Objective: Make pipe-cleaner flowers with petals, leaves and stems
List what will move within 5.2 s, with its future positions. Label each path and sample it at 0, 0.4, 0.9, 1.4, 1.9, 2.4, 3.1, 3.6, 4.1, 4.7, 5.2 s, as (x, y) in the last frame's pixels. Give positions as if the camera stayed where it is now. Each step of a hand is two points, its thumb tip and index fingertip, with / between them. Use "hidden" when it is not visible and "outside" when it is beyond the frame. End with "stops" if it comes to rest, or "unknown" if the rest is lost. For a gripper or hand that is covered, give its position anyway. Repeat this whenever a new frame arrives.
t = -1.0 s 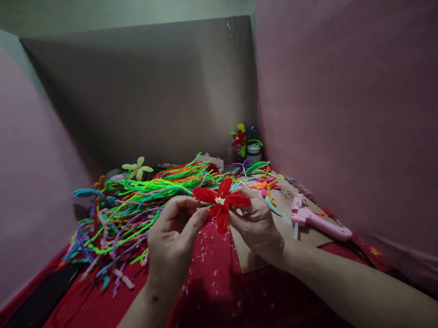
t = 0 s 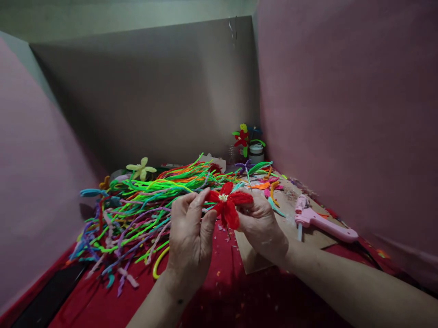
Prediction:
red pipe-cleaner flower: (225, 200) (230, 195) (225, 198) (221, 196) (227, 195) (220, 201) (221, 208) (222, 211) (214, 232) (231, 196) (230, 198)
left hand: (211, 211)/(210, 191) (223, 213)/(217, 199) (226, 211)/(225, 221) (221, 206)/(223, 220) (222, 210)/(220, 206) (227, 215)/(230, 226) (203, 201)/(209, 212) (200, 201)/(208, 203) (202, 206)/(205, 204) (230, 216)/(229, 203) (222, 215)/(229, 218)
right hand: (223, 208)/(223, 216) (226, 198)/(228, 203) (221, 206)/(220, 206) (221, 203)/(213, 204) (225, 202)/(221, 206) (222, 209)/(223, 226) (222, 212)/(220, 225) (222, 218)/(218, 228) unknown

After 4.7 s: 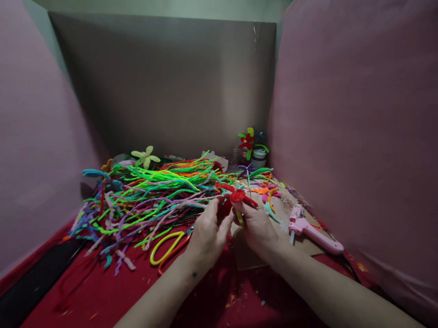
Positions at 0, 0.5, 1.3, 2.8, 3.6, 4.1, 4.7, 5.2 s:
red pipe-cleaner flower: (235, 197) (233, 199) (231, 197) (229, 198) (228, 197) (227, 195) (231, 197) (229, 200)
left hand: (232, 216)/(232, 203) (223, 213)/(228, 217) (232, 206)/(222, 216) (228, 214)/(229, 214) (222, 211)/(228, 205) (228, 207)/(226, 215) (229, 214)/(230, 217) (223, 214)/(228, 215)
right hand: (234, 202)/(235, 204) (231, 202)/(230, 203) (228, 203)/(224, 199) (232, 204)/(226, 201) (226, 204)/(222, 201) (228, 202)/(219, 202) (231, 204)/(225, 201) (226, 205)/(219, 204)

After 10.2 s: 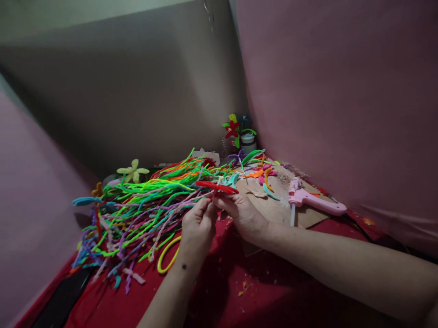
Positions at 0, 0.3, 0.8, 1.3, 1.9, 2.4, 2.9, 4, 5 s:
red pipe-cleaner flower: (216, 190) (214, 187) (221, 187) (216, 186) (228, 178) (207, 161) (223, 172) (213, 185) (214, 188)
right hand: (214, 199)/(207, 201) (216, 197)/(208, 199) (219, 194)/(215, 196) (218, 196)/(212, 202) (226, 180)/(213, 193) (204, 166)/(201, 171) (220, 177)/(217, 180) (208, 197)/(204, 195) (208, 197)/(203, 194)

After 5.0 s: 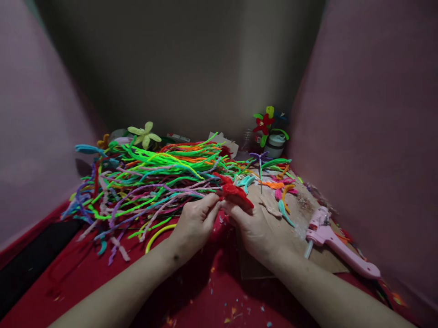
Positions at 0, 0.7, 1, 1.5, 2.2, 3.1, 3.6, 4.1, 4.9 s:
left hand: (222, 205)/(225, 212) (228, 204)/(227, 217) (228, 212)/(229, 208) (225, 201)/(226, 208) (225, 209)/(226, 210) (223, 203)/(220, 216) (221, 213)/(225, 213) (227, 206)/(227, 216) (225, 210)/(227, 217)
right hand: (226, 203)/(220, 197) (230, 203)/(230, 199) (230, 202)/(229, 196) (227, 201)/(226, 197) (231, 201)/(230, 198) (228, 205)/(225, 199) (230, 204)/(230, 199) (227, 204)/(224, 197) (230, 205)/(229, 198)

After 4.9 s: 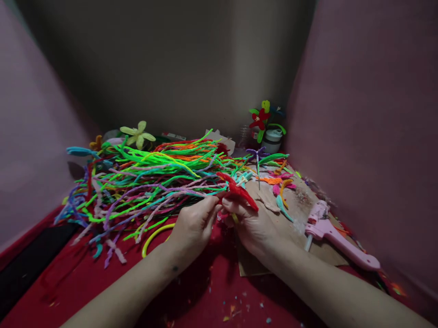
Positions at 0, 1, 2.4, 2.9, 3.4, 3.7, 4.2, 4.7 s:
red pipe-cleaner flower: (234, 191) (234, 189) (230, 187) (232, 185) (233, 184) (232, 185) (234, 189) (230, 183)

